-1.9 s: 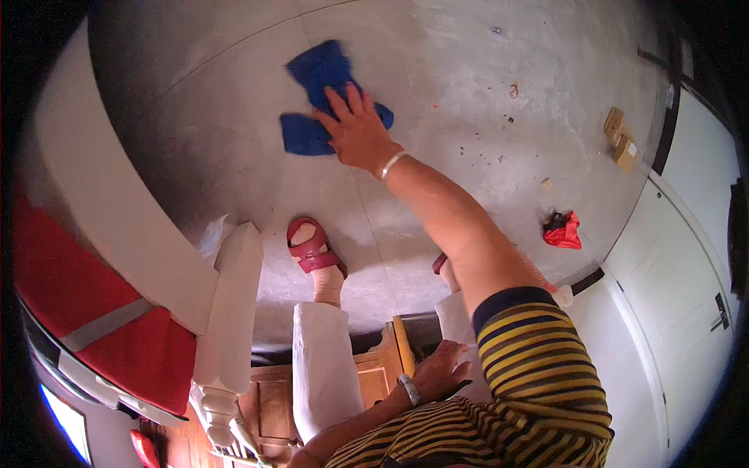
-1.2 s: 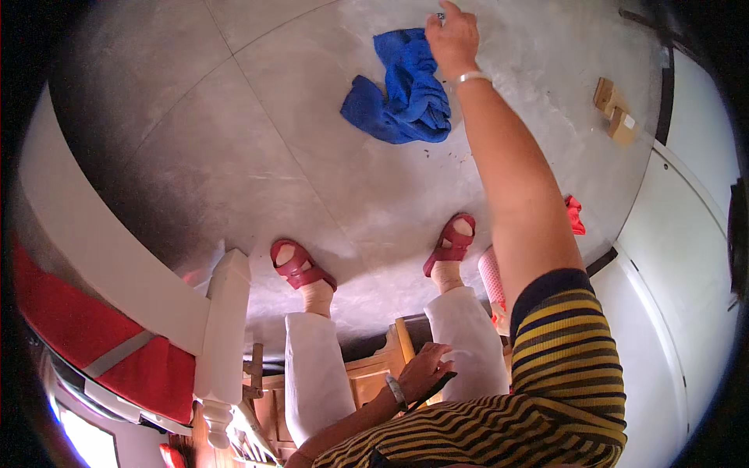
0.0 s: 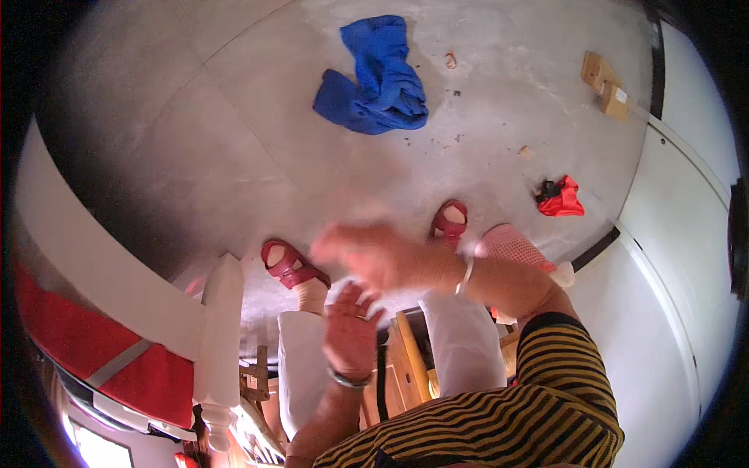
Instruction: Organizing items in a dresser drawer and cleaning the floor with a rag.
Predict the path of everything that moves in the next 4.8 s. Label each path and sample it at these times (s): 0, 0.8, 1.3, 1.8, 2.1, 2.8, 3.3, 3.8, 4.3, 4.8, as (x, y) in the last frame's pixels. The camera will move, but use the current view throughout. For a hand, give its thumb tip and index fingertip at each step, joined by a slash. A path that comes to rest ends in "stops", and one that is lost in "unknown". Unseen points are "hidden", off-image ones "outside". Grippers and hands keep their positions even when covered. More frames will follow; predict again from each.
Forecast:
blue rag: (377, 80) (372, 101) (524, 175) (526, 140) (550, 153) (558, 72) (560, 69) (531, 77) (518, 91) (550, 182)
left hand: (333, 311)/(353, 290) (359, 304)/(369, 321) (383, 299)/(386, 316) (412, 333)/(414, 352) (433, 299)/(432, 322) (440, 305)/(442, 331) (440, 305)/(441, 331) (439, 298)/(441, 324) (435, 300)/(436, 325) (430, 301)/(431, 325)
right hand: (340, 274)/(323, 257) (388, 117)/(389, 99) (530, 171)/(541, 169) (528, 160)/(540, 145) (541, 152)/(552, 148) (550, 76)/(561, 69) (553, 56)/(563, 49) (543, 102)/(551, 84) (509, 112)/(521, 96) (554, 190)/(559, 183)

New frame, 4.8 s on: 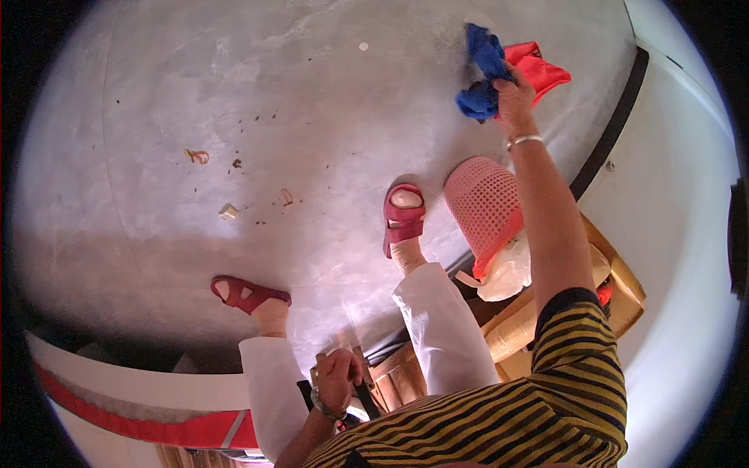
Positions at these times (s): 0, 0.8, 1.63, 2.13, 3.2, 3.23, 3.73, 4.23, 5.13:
blue rag: (483, 73) (421, 78) (372, 53) outside (212, 191) (210, 196) (221, 260) (211, 211) (223, 237)
small bits of litter and crumbs: (234, 183) (234, 183) (234, 183) (234, 183) (230, 225) (227, 226) (238, 175) stops
left hand: (346, 350)/(356, 367) (360, 350)/(371, 367) (352, 367)/(370, 386) (314, 366)/(334, 384) (334, 366)/(357, 387) (335, 367)/(359, 387) (350, 368)/(366, 386) (357, 368)/(376, 387) (370, 365)/(386, 383)
right hand: (493, 82)/(497, 63) (420, 97)/(425, 76) (374, 57)/(397, 31) outside (231, 181)/(215, 195) (231, 184)/(213, 200) (241, 264)/(220, 263) (249, 223)/(212, 218) (247, 239)/(217, 227)

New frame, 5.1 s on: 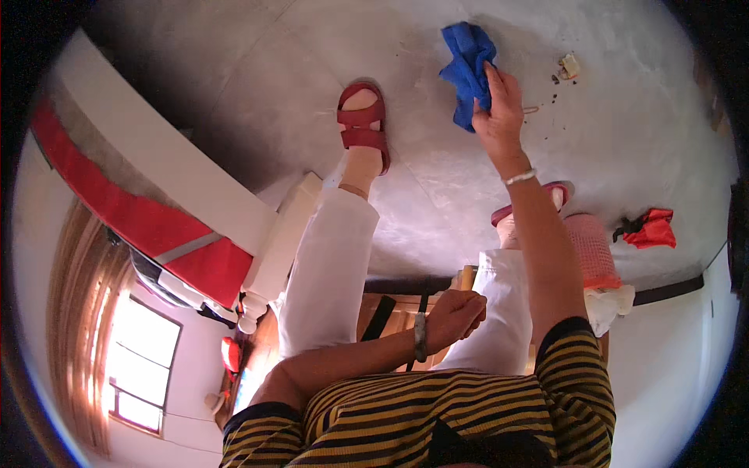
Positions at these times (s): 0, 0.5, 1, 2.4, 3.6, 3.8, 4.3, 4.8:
blue rag: (468, 70) (296, 152) (342, 206) (428, 64) (517, 179) (538, 134) (632, 99) (541, 47)
left hand: (485, 292)/(477, 319) (477, 329)/(469, 335) (454, 319)/(457, 323) (473, 315)/(461, 333) (471, 278)/(468, 298) (459, 193)/(464, 207) (471, 137)/(473, 128) (484, 113)/(483, 92)
right hand: (478, 96)/(488, 62) (322, 175)/(305, 157) (354, 202)/(356, 201) (472, 90)/(461, 68) (539, 195)/(533, 178) (563, 147)/(561, 126) (631, 131)/(643, 115) (579, 68)/(580, 39)

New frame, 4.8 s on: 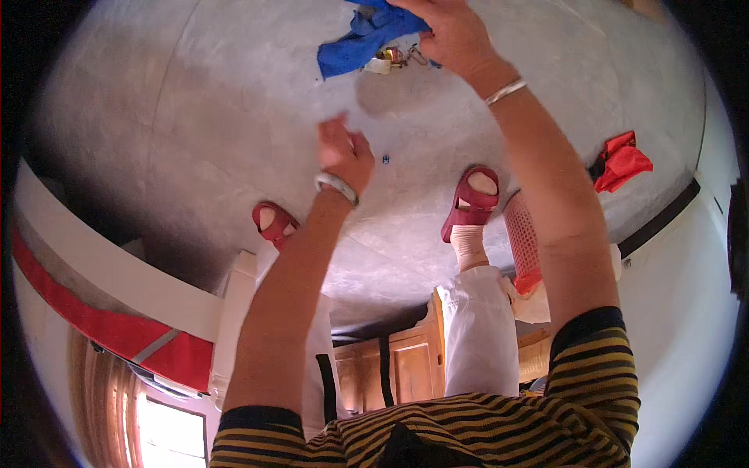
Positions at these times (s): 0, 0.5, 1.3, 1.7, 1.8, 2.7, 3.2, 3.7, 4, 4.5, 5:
blue rag: (369, 33) (353, 9) (306, 25) (309, 26) (308, 25) (328, 20) (359, 25) (370, 32) (391, 42) (367, 72) (556, 267)
small bits of litter and crumbs: (390, 60) (390, 60) (390, 60) (390, 60) (390, 60) (390, 60) (390, 60) (382, 64) (382, 73) (359, 85) hidden
left hand: (357, 134)/(347, 112) (298, 18)/(304, 7) (227, 56)/(225, 42) (263, 64)/(248, 42) (260, 62)/(248, 45) (277, 59)/(278, 33) (309, 70)/(305, 51) (316, 84)/(313, 66) (345, 97)/(334, 80) (355, 70)/(366, 70) (533, 288)/(541, 268)
right hand: (425, 28)/outside outside (487, 23)/outside (487, 91)/(454, 58) (486, 90)/(453, 57) outside outside (442, 17)/(438, 0) (431, 49)/(431, 35) (382, 78)/(383, 83) (578, 298)/(569, 270)

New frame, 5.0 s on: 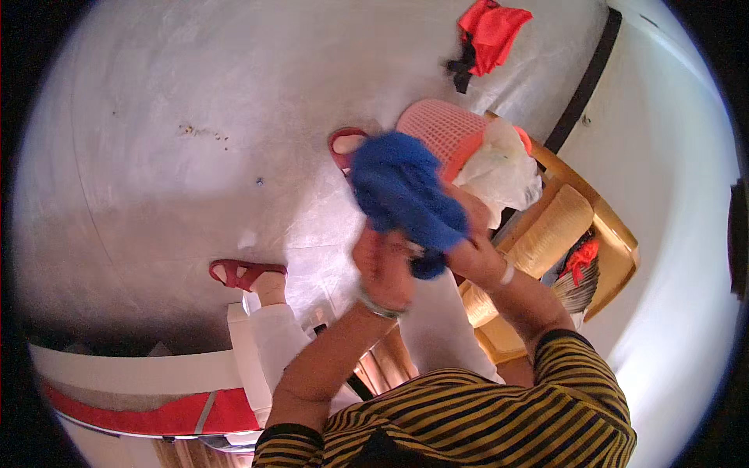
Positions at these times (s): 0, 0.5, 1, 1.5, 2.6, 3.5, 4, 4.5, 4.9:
blue rag: (405, 197) (482, 180) (493, 197) (526, 203) (523, 211) (503, 222) (496, 217) (484, 235) (531, 279)
left hand: (400, 227)/(398, 203) (484, 190)/(472, 172) (343, 316)/(339, 292) (342, 312)/(340, 292) (358, 294)/(359, 274) (489, 252)/(490, 250) (492, 269)/(496, 260) (512, 306)/(519, 300) (516, 389)/(526, 382)
right hand: (437, 218)/(418, 192) (481, 162)/(475, 154) (510, 209)/(516, 190) (557, 240)/(561, 221) (573, 258)/(571, 240) (544, 207)/(539, 207) (548, 229)/(544, 229) (515, 202)/(512, 184) (534, 202)/(533, 191)

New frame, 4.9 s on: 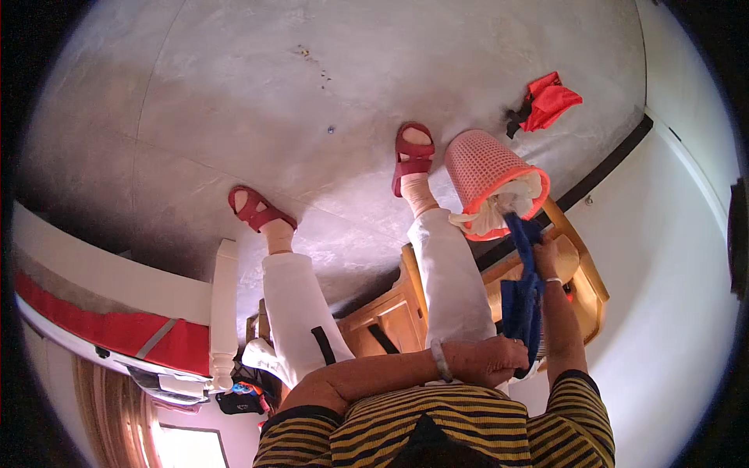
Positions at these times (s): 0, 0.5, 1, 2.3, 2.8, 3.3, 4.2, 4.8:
blue rag: (523, 292) (468, 279) (372, 206) (255, 26) (296, 124) (291, 79) (297, 51) (278, 43)
left hand: (509, 369)/(518, 363) (489, 356)/(498, 356) (375, 275)/(383, 268) (332, 236)/(326, 215) (350, 237)/(345, 217) (356, 238)/(353, 220) (261, 103)/(259, 91) (261, 82)/(255, 59)
right hand: (533, 242)/(534, 233) (481, 256)/(462, 247) (403, 209)/(387, 189) (306, 27)/(285, 27) (335, 136)/(313, 135) (340, 84)/(320, 74) (341, 16)/(325, 5) (334, 19)/(318, 14)

